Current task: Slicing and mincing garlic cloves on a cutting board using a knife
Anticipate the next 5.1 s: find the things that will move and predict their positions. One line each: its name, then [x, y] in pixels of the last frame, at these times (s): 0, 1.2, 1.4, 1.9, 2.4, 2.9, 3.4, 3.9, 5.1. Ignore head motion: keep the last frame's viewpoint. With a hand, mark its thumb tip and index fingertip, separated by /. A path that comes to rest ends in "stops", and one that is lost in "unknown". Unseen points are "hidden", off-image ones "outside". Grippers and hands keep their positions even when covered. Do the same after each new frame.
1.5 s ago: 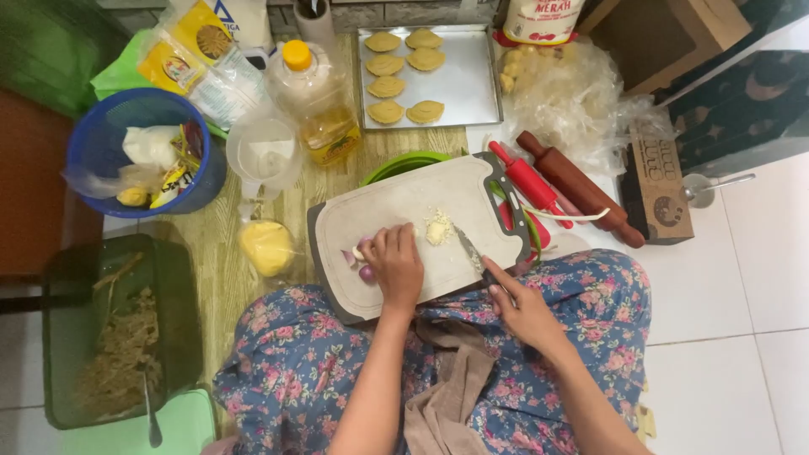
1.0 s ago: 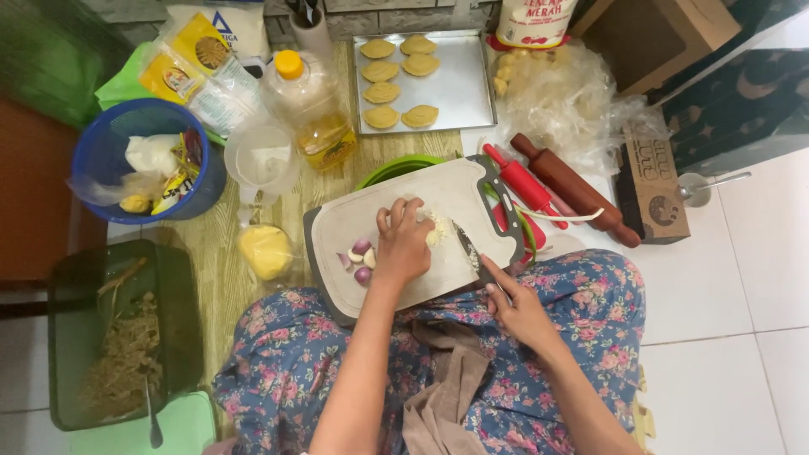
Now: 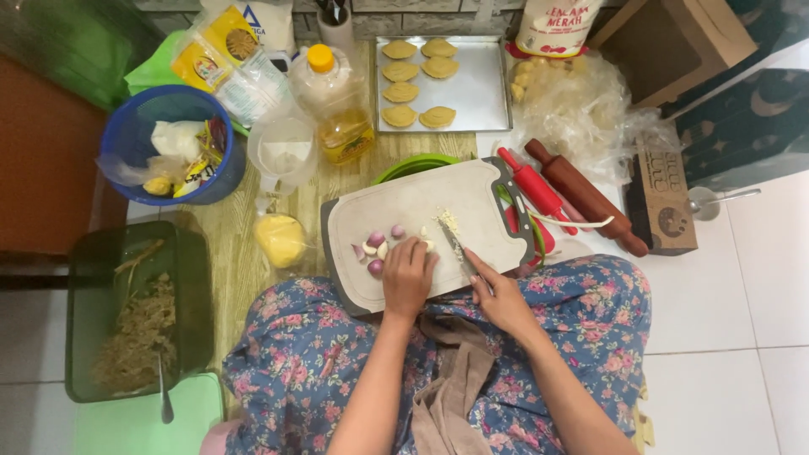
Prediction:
small kitchen knife: [460, 253] [467, 254] [468, 254] [466, 259] [468, 264] [455, 272] [454, 260] [452, 261] [445, 250]
sliced garlic clove: [427, 245] hidden hidden hidden [416, 198] stops
left hand: [437, 252]/[424, 243] [429, 254]/[429, 238] [427, 251]/[429, 239] [423, 222]/[428, 208] [427, 237]/[432, 232] [409, 248]/[415, 232] [425, 239]/[433, 240] stops
right hand: [475, 280]/[464, 251] [482, 284]/[472, 256] [482, 284]/[473, 256] [482, 288]/[471, 260] [497, 300]/[481, 272] [487, 297]/[468, 274] [471, 289]/[459, 261] [472, 294]/[459, 265] [463, 281]/[448, 251]

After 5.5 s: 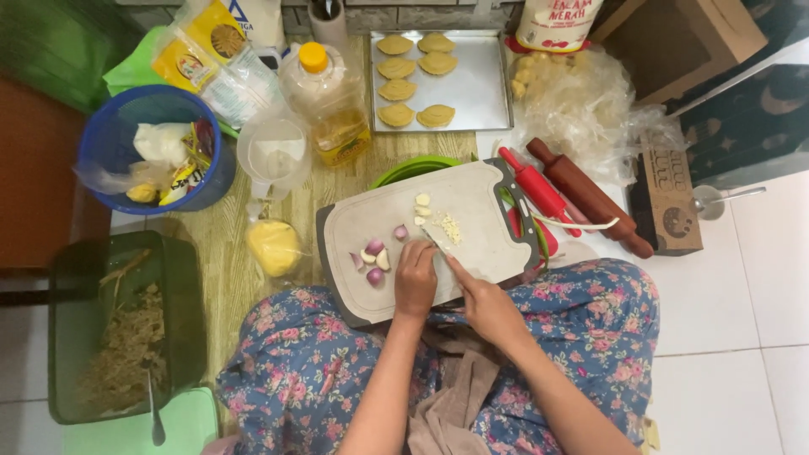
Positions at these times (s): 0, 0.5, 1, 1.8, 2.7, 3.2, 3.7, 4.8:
small kitchen knife: [445, 253] [449, 256] [449, 262] [466, 258] [457, 262] [456, 266] [455, 266] [446, 256]
right hand: [468, 288]/[449, 256] [472, 291]/[453, 258] [472, 298]/[455, 267] [486, 295]/[473, 260] [474, 298]/[462, 264] [477, 301]/[463, 268] [471, 302]/[457, 269] [463, 292]/[450, 259]

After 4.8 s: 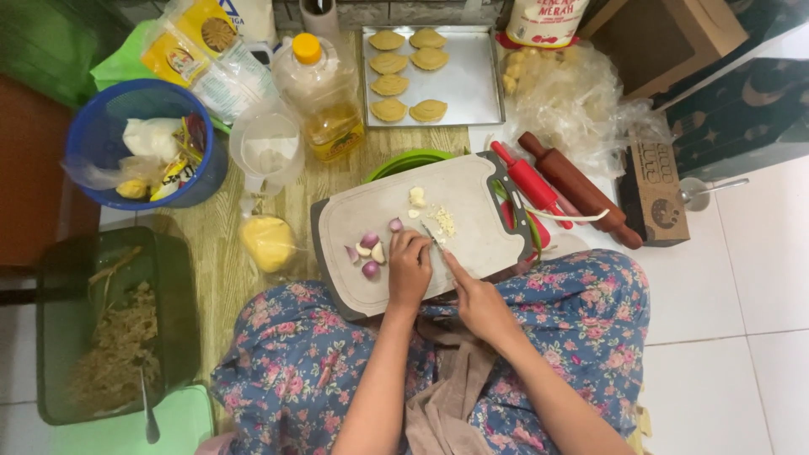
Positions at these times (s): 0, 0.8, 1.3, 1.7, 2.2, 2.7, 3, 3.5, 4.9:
left hand: [428, 243]/[432, 247] [428, 242]/[432, 247] [427, 242]/[431, 246] [426, 244]/[431, 240] [433, 248]/[439, 232] [430, 249]/[433, 225] [426, 248]/[427, 222] [422, 252]/[417, 220] [424, 251]/[424, 224]

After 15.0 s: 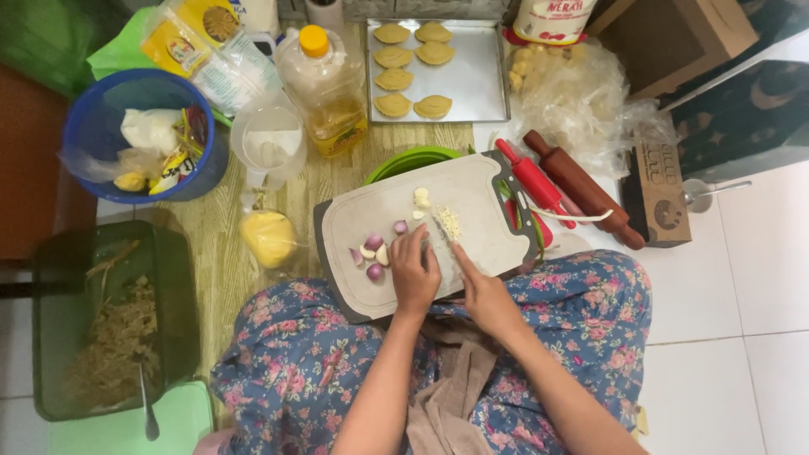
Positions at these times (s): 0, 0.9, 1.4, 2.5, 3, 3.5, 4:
right hand: [464, 277]/[451, 243] [458, 283]/[444, 250] [463, 277]/[449, 244] [466, 276]/[452, 242] [474, 274]/[460, 241] [475, 265]/[464, 231] [469, 268]/[458, 232]

